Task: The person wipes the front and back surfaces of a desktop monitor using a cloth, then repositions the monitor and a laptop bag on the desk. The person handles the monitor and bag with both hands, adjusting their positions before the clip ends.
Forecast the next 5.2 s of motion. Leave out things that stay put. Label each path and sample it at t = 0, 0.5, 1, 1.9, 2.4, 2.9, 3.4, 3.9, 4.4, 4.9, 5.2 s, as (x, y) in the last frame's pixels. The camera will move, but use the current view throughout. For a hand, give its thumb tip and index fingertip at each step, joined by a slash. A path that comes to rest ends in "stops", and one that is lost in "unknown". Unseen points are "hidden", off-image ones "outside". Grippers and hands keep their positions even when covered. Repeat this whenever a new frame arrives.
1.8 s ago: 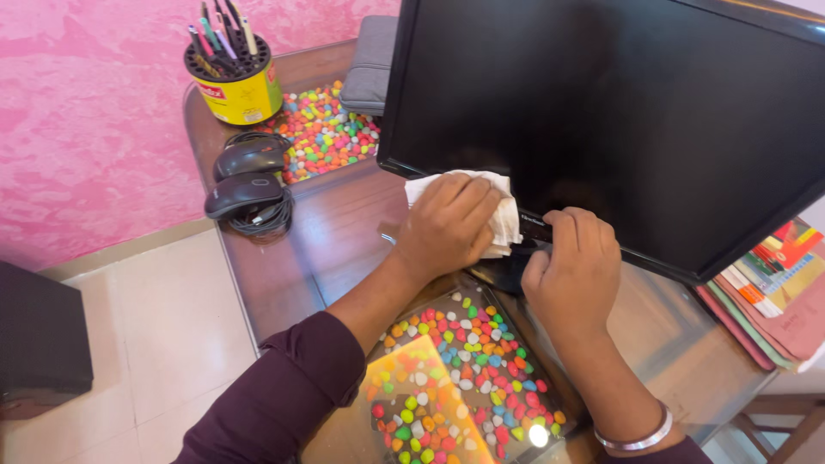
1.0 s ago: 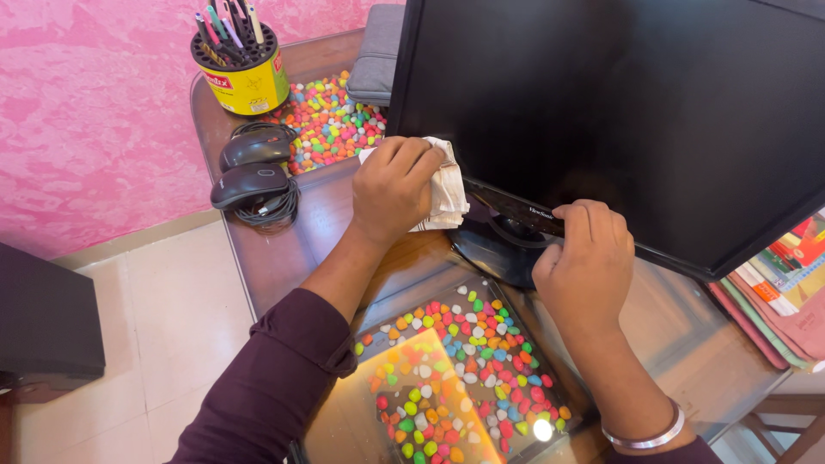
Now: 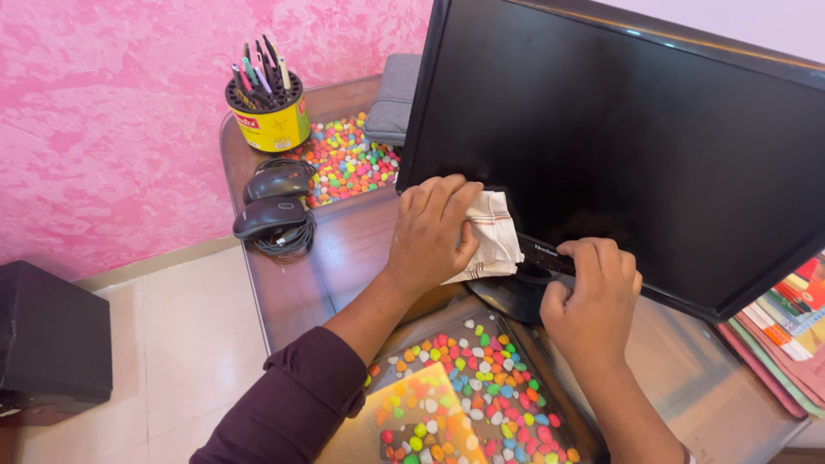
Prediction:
white striped cloth: (482, 235) (440, 209) (438, 202) (521, 287) (522, 275) (450, 201) (427, 191) (436, 186) (458, 77) (443, 28) (450, 23)
left hand: (465, 225)/(473, 186) (422, 182)/(416, 170) (415, 178)/(399, 168) (511, 287)/(523, 222) (510, 273)/(511, 248) (433, 189)/(417, 177) (413, 182)/(384, 147) (411, 174)/(400, 135) (437, 80)/(440, 83) (464, 78)/(455, 5) (498, 78)/(469, 11)
right hand: (566, 286)/(562, 249) (567, 288)/(562, 252) (567, 289)/(564, 251) (549, 273)/(550, 273) (567, 261)/(563, 258) (539, 273)/(555, 245) (512, 287)/(521, 242) (529, 295)/(519, 236) (538, 299)/(521, 236) stops

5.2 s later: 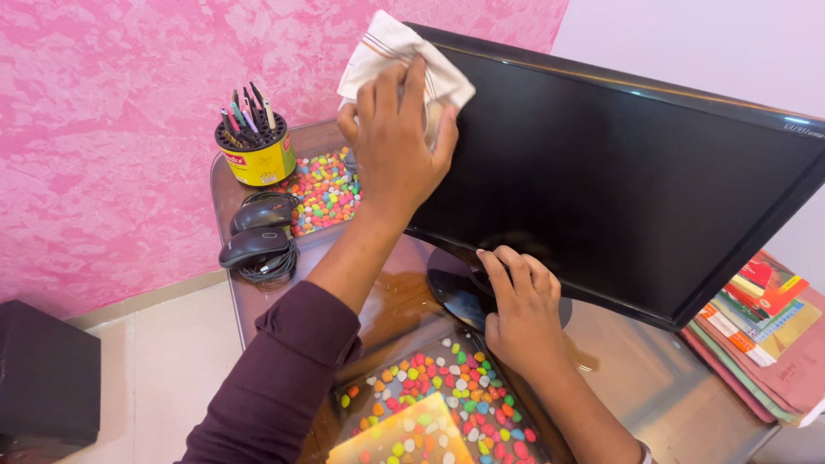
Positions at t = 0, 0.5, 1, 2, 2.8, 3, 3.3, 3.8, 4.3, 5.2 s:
white striped cloth: (402, 70) (424, 102) (470, 256) (459, 252) (424, 60) (463, 76) (622, 117) (752, 142) (663, 257) (673, 194)
left hand: (450, 113)/(418, 59) (463, 163)/(462, 114) (443, 249)/(461, 228) (438, 232)/(446, 220) (451, 111)/(447, 50) (480, 132)/(495, 68) (606, 174)/(669, 108) (725, 180)/(815, 140) (657, 303)/(693, 292) (629, 202)/(689, 159)
right hand: (503, 312)/(484, 252) (505, 313)/(485, 253) (502, 289)/(527, 238) (551, 264)/(528, 274) (492, 299)/(490, 254) (497, 304)/(488, 254) (494, 307)/(490, 260) (472, 292)/(489, 248) (477, 294)/(494, 246) (473, 290)/(488, 248)

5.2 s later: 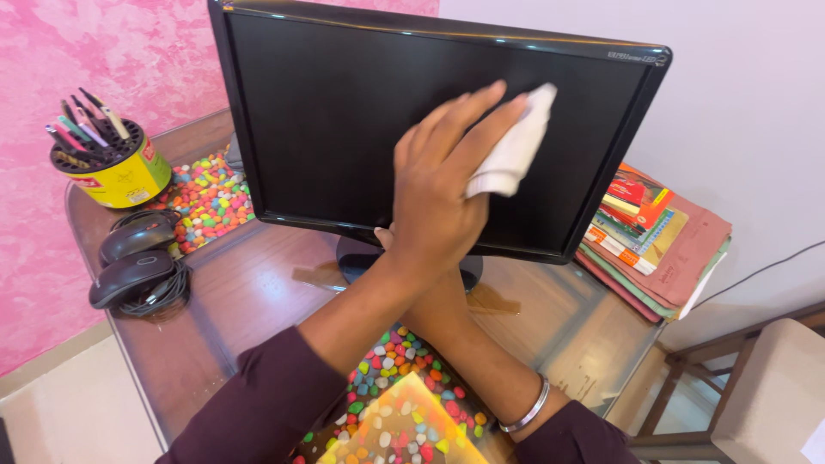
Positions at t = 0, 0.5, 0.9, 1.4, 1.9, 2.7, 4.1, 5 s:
white striped cloth: (516, 144) (602, 148) (543, 264) (236, 121) (322, 192) (432, 287) (425, 293) (348, 246)
left hand: (482, 160)/(518, 106) (578, 200)/(628, 173) (546, 302)/(555, 292) (253, 167)/(233, 125) (336, 235)/(353, 187) (413, 305)/(439, 289) (480, 363)/(455, 280) (414, 278)/(384, 223)
right hand: (373, 277)/(379, 231) (378, 274)/(382, 225) (398, 281)/(378, 231) (396, 283)/(378, 235) (400, 278)/(385, 237) (459, 244)/(440, 241) (506, 223)/(486, 227) (496, 225)/(477, 228)

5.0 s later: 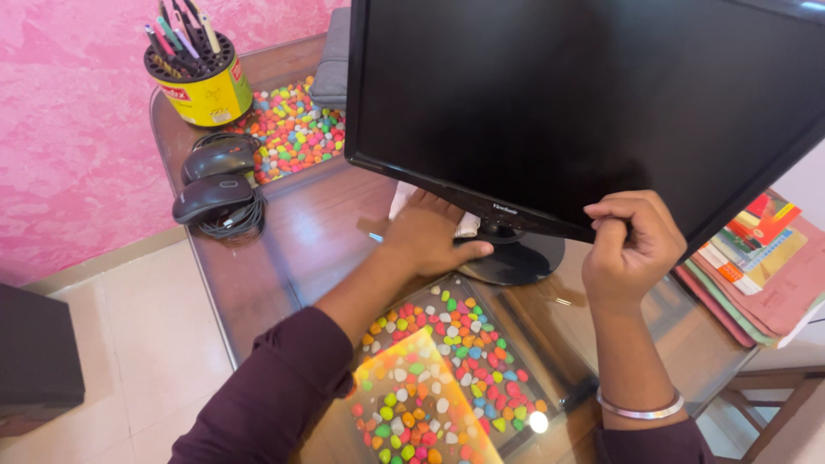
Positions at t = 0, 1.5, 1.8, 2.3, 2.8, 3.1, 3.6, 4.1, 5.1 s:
white striped cloth: (425, 206) (438, 125) (454, 144) (531, 191) (601, 243) (595, 242) (593, 229) (579, 253) (362, 244)
black desktop monitor: (570, 113) (570, 113) (591, 102) (576, 111) (585, 108) (584, 103) (562, 103) (552, 124) (504, 110)
left hand: (493, 252)/(465, 188) (456, 179)/(462, 116) (479, 203)/(492, 144) (518, 254)/(560, 201) (590, 331)/(648, 292) (587, 320)/(640, 285) (612, 343)/(638, 273) (550, 329)/(616, 332) (383, 268)/(357, 265)
right hand: (616, 212)/(594, 212) (741, 212)/(741, 192) (786, 213)/(744, 189) (777, 218)/(747, 171) (713, 266)/(635, 205) (681, 304)/(761, 209) (619, 370)/(688, 264) (633, 362)/(690, 300) (543, 238)/(556, 173)

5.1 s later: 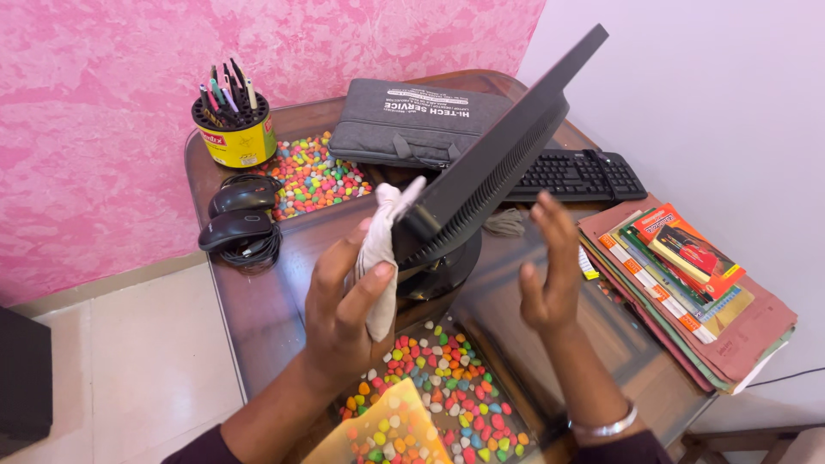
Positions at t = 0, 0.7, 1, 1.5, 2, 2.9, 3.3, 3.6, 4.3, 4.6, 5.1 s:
white striped cloth: (382, 255) (355, 237) (331, 160) (314, 86) (329, 61) (537, 280) (363, 204) (369, 214) (379, 185) (380, 182) (393, 205)
black desktop monitor: (496, 161) (501, 149) (503, 148) (518, 158) (533, 178) (534, 171) (534, 171) (537, 176) (534, 152) (536, 149) (530, 155)
left hand: (394, 279)/(382, 267) (406, 292)/(420, 268) (364, 229)/(366, 197) (343, 135)/(342, 94) (331, 123)/(265, 76) (521, 272)/(499, 229) (326, 172)/(324, 167) (347, 175)/(343, 164) (352, 146)/(350, 143) (352, 145)/(351, 141) (365, 177)/(358, 169)
right hand: (525, 265)/(537, 212) (604, 55)/(606, 21) (660, 91)/(688, 64) (718, 132)/(752, 106) (735, 212)/(791, 195) (568, 302)/(579, 268) (691, 279)/(713, 258) (641, 269)/(702, 244) (642, 244)/(699, 222) (641, 243)/(695, 215) (623, 269)/(682, 264)

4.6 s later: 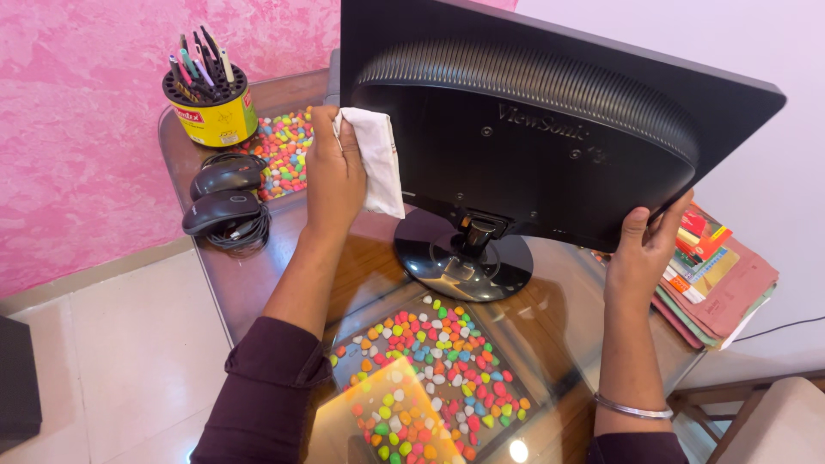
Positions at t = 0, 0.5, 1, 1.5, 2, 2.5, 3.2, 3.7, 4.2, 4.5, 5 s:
white striped cloth: (375, 160) (391, 182) (500, 274) (540, 272) (627, 241) (515, 241) (525, 245) (484, 297) (470, 286) (455, 288) (457, 238)
left hand: (344, 121)/(342, 118) (362, 154)/(354, 146) (495, 247)/(490, 233) (485, 270)/(469, 266) (476, 271)/(470, 265) (460, 282)/(458, 266) (464, 281)/(461, 265) (476, 283)/(479, 245) (471, 284)/(479, 282) (470, 266)/(467, 282) (450, 212)/(455, 211)
right hand: (639, 210)/(690, 180) (621, 237)/(679, 229) (526, 253)/(527, 248) (555, 263)/(547, 246) (606, 243)/(626, 242) (515, 245)/(526, 224) (516, 261)/(511, 236) (518, 295)/(504, 286) (508, 261)/(499, 249) (513, 253)/(513, 226) (494, 260)/(507, 220)

